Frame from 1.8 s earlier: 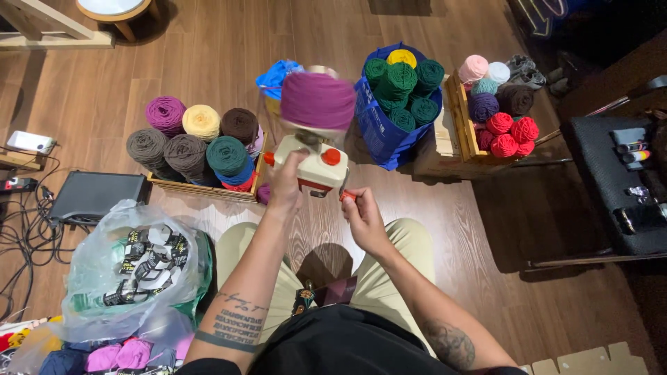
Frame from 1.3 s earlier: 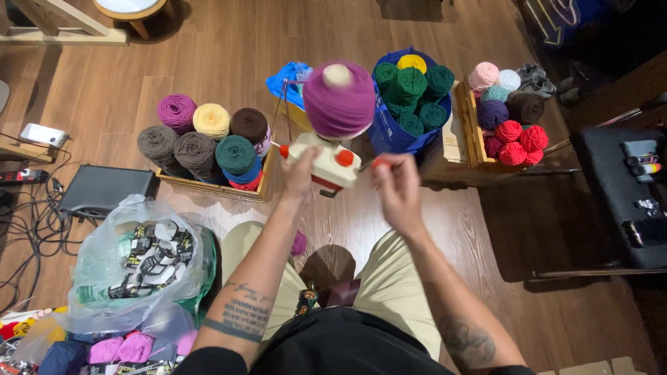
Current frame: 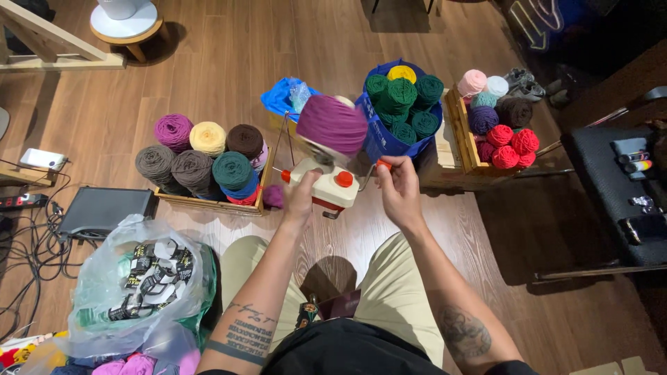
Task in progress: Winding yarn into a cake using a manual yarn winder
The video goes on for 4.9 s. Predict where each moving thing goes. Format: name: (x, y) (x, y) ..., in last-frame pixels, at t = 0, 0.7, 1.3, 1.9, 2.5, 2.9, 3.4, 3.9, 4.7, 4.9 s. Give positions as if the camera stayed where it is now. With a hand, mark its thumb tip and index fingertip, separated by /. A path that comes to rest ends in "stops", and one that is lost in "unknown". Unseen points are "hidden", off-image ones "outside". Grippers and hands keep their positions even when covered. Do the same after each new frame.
cream and orange yarn winder: (325, 184) (330, 193) (315, 174) (312, 177) (323, 185) (322, 179) (323, 181) (320, 178) (323, 182) (314, 177)
purple yarn cake: (332, 124) (344, 138) (325, 117) (310, 119) (324, 127) (324, 124) (329, 126) (327, 118) (328, 122) (318, 115)
left hand: (324, 179)/(315, 169) (333, 183)/(320, 171) (315, 171)/(304, 152) (306, 164)/(296, 161) (320, 171)/(311, 169) (325, 169)/(314, 162) (322, 170)/(311, 167) (317, 165)/(303, 162) (323, 170)/(315, 165) (316, 164)/(306, 159)
right hand: (380, 167)/(381, 158) (377, 176)/(378, 172) (344, 208)/(345, 202) (345, 208)/(344, 200) (378, 167)/(377, 160) (354, 211)/(351, 205) (373, 174)/(371, 166) (363, 196)/(361, 188) (381, 168)/(382, 163) (351, 212)/(351, 204)

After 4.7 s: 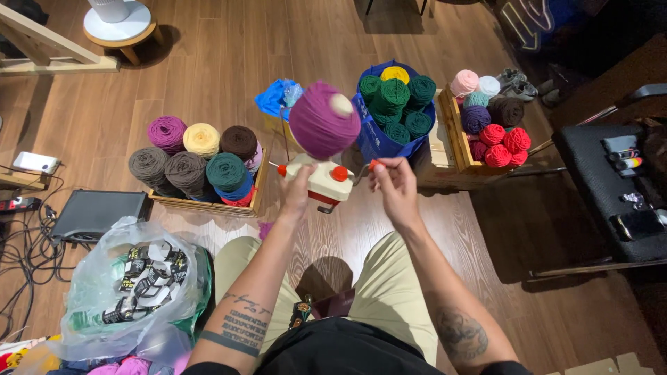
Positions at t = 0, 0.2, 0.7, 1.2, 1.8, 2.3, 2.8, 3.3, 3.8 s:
cream and orange yarn winder: (320, 179) (311, 174) (320, 180) (314, 179) (325, 186) (308, 188) (317, 188) (314, 183) (308, 180)
purple yarn cake: (324, 120) (315, 113) (325, 120) (328, 120) (337, 127) (311, 131) (319, 126) (320, 127) (313, 118)
left hand: (320, 168)/(311, 163) (313, 162)/(303, 157) (317, 171)/(309, 164) (319, 161)/(307, 152) (323, 173)/(315, 165) (308, 180)/(299, 173) (315, 173)/(306, 169) (315, 171)/(307, 163) (308, 167)/(300, 160)
right hand: (377, 165)/(378, 159) (348, 209)/(348, 201) (377, 157)/(379, 151) (345, 215)/(347, 208) (386, 171)/(388, 163) (340, 218)/(341, 212) (372, 174)/(372, 165) (358, 187)/(359, 182) (346, 213)/(346, 205)

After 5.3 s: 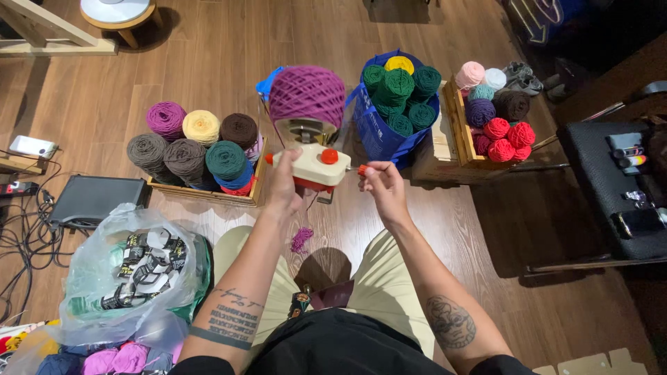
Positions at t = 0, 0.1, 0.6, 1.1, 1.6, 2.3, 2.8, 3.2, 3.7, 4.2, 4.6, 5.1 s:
cream and orange yarn winder: (313, 166) (311, 161) (308, 151) (221, 140) (229, 133) (294, 149) (308, 163) (296, 165) (302, 173) (313, 177) (300, 163) (308, 174)
purple yarn cake: (306, 97) (304, 88) (298, 69) (181, 54) (186, 44) (284, 72) (310, 94) (300, 96) (305, 113) (315, 114) (305, 98) (315, 114)
small loose purple yarn bundle: (302, 240) (302, 240) (302, 240) (276, 195) (299, 234) (315, 231) stops
left hand: (299, 148)/(296, 151) (294, 136)/(297, 139) (283, 129)/(293, 130) (189, 125)/(210, 111) (193, 115)/(215, 107) (270, 130)/(271, 129) (298, 149)/(294, 145) (287, 148)/(283, 141) (300, 160)/(293, 157) (308, 164)/(301, 159) (293, 148)/(286, 144) (309, 160)/(299, 155)
right hand: (370, 169)/(370, 164) (377, 167)/(366, 162) (331, 197)/(325, 200) (479, 160)/(479, 168) (450, 173)/(453, 179) (355, 152)/(358, 152) (365, 147)/(366, 142) (326, 203)/(330, 198) (351, 158)/(351, 158) (365, 157)/(364, 159) (330, 197)/(332, 195) (357, 161)/(356, 160)

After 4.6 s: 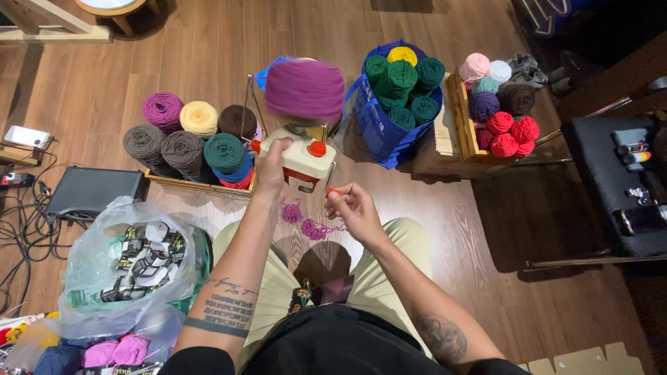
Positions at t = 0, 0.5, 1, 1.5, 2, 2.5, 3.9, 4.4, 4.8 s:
cream and orange yarn winder: (299, 157) (307, 169) (312, 164) (314, 138) (253, 119) (218, 116) (211, 134) (241, 134) (207, 130)
purple yarn cake: (304, 91) (315, 107) (313, 104) (296, 58) (220, 39) (174, 38) (158, 46) (202, 46) (151, 44)
left hand: (292, 142)/(285, 138) (308, 154)/(298, 149) (303, 153)/(294, 150) (283, 114)/(303, 115) (218, 104)/(238, 98) (178, 103)/(200, 96) (176, 111)/(204, 79) (194, 100)/(242, 78) (163, 102)/(231, 82)
right hand: (330, 192)/(332, 191) (358, 156)/(357, 155) (350, 172)/(351, 172) (311, 198)/(330, 168) (367, 189)/(368, 192) (488, 202)/(490, 202) (467, 236)/(480, 244) (311, 186)/(310, 191) (442, 215)/(452, 215)

